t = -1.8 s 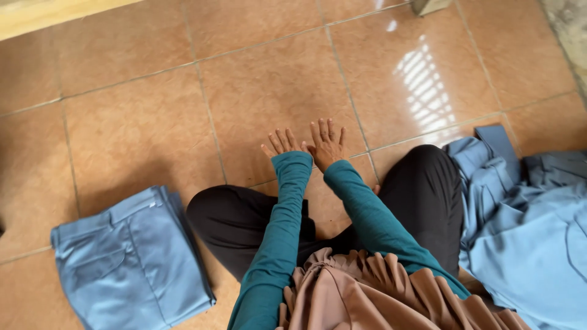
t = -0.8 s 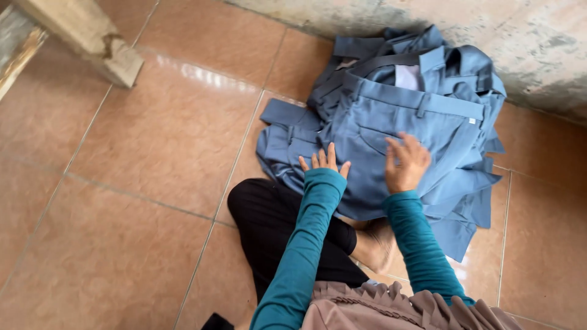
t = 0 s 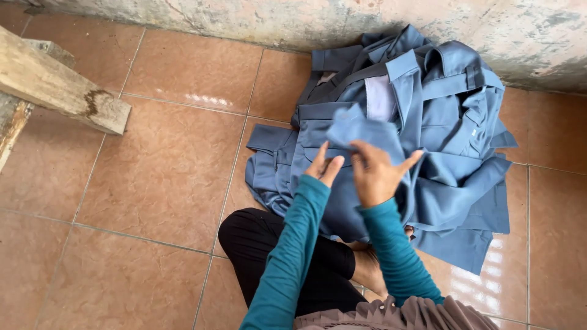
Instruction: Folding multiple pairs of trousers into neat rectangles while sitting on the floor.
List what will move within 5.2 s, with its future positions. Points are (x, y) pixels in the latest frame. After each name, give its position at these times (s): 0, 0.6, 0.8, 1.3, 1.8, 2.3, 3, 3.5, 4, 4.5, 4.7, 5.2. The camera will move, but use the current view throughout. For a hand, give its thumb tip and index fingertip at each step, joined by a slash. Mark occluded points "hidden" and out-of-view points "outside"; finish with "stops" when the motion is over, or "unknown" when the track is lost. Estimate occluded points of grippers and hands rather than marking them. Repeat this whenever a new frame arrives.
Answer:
blue trousers: (385, 156) (358, 162) (343, 168) (301, 189) (314, 176) (232, 193) (141, 299) (117, 310) (122, 311) outside outside outside
left hand: (342, 158)/(332, 147) (275, 164)/(273, 175) (241, 164)/(252, 168) (188, 199)/(209, 198) (199, 192)/(207, 208) (123, 289)/(147, 290) outside outside/(173, 302) outside/(131, 305) outside outside (172, 320)/(159, 312)
right hand: (356, 152)/(353, 144) (348, 107)/(364, 86) (309, 115)/(312, 93) (213, 232)/(204, 218) (267, 218)/(254, 205) (197, 242)/(180, 239) outside (149, 272)/(137, 280) (173, 277)/(147, 272) (181, 287)/(155, 288) stops

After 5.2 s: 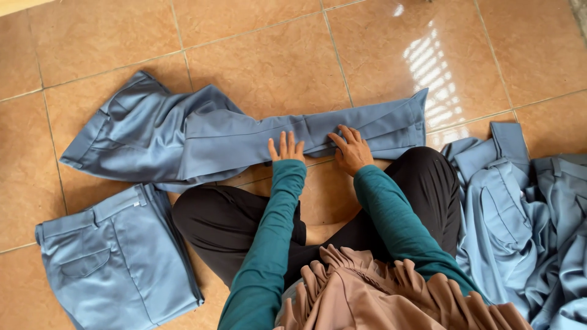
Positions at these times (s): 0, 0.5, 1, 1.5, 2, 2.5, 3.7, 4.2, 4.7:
blue trousers: (238, 139) (235, 141) (226, 113) (242, 129) (242, 132) (236, 128) stops
left hand: (300, 155)/(302, 142) (275, 140)/(281, 133) (246, 134)/(256, 123) (284, 157)/(277, 153) (274, 132)/(258, 118) (262, 127)/(251, 113) (259, 153)/(256, 167) (262, 153)/(258, 171) (284, 171)/(272, 154)
right hand: (339, 150)/(330, 133) (383, 133)/(376, 114) (389, 111)/(376, 97) (380, 157)/(366, 137) (386, 121)/(400, 111) (387, 119)/(405, 101) (386, 138)/(392, 128) (379, 134)/(394, 124) (394, 111)/(402, 107)

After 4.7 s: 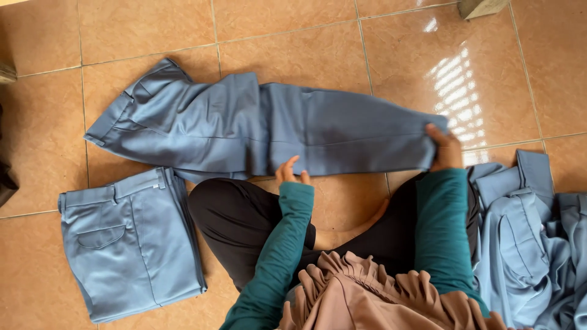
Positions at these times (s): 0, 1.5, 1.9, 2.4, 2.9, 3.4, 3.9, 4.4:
blue trousers: (261, 128) (310, 137) (279, 134) (274, 139) (314, 117) (316, 128) (316, 121) (303, 115)
left hand: (305, 173)/(295, 155) (380, 192)/(394, 168) (268, 158)/(282, 164) (285, 173)/(284, 185) (331, 161)/(328, 167) (311, 184)/(322, 173) (241, 77)/(218, 76) (191, 84)/(186, 102)
right hand: (424, 126)/(432, 124) (464, 68)/(477, 54) (321, 139)/(326, 123) (385, 146)/(397, 143) (449, 110)/(460, 98) (313, 142)/(317, 121) (278, 109)/(275, 91) (289, 111)/(292, 93)

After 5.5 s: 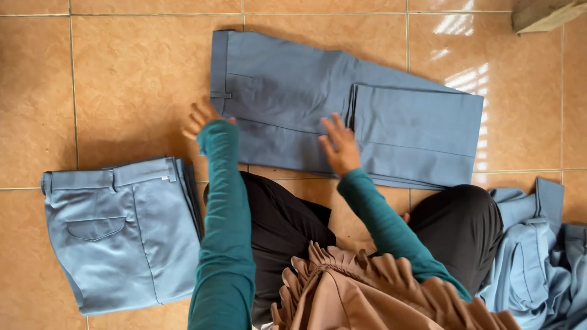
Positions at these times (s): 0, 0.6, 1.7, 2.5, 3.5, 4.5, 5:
blue trousers: (344, 115) (345, 99) (383, 107) (347, 108) (352, 107) (304, 138) (352, 108)
left hand: (236, 115)/(206, 98) (357, 140)/(361, 120) (356, 160)/(366, 143) (384, 198)/(381, 194) (296, 127)/(269, 119) (305, 147)/(283, 142) (336, 119)/(327, 100)
right hand: (323, 139)/(323, 121) (452, 136)/(458, 129) (555, 122)/(558, 95) (372, 147)/(377, 129) (372, 148)/(380, 128) (357, 186)/(344, 163) (374, 168)/(389, 156)

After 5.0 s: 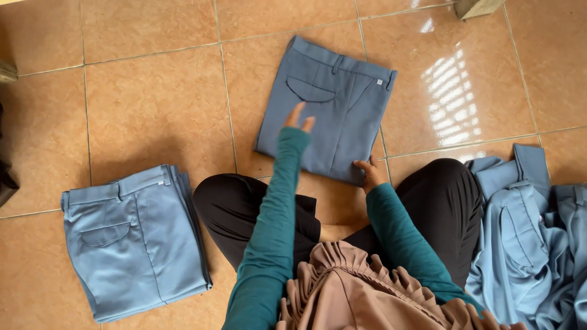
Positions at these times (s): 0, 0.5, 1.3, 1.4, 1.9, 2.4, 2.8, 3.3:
left hand: (310, 119)/(300, 103) (264, 144)/(260, 146) (262, 143)/(260, 144) (265, 143)/(261, 144) (267, 143)/(262, 143) (262, 141)/(260, 140) (271, 145)/(267, 147) (322, 145)/(317, 124)
right hand: (355, 162)/(369, 151) (366, 168)/(366, 164) (364, 166)/(373, 156) (360, 163)/(369, 157) (361, 157)/(366, 153) (357, 158)/(362, 157) (371, 151)/(378, 153) (362, 140)/(376, 125)

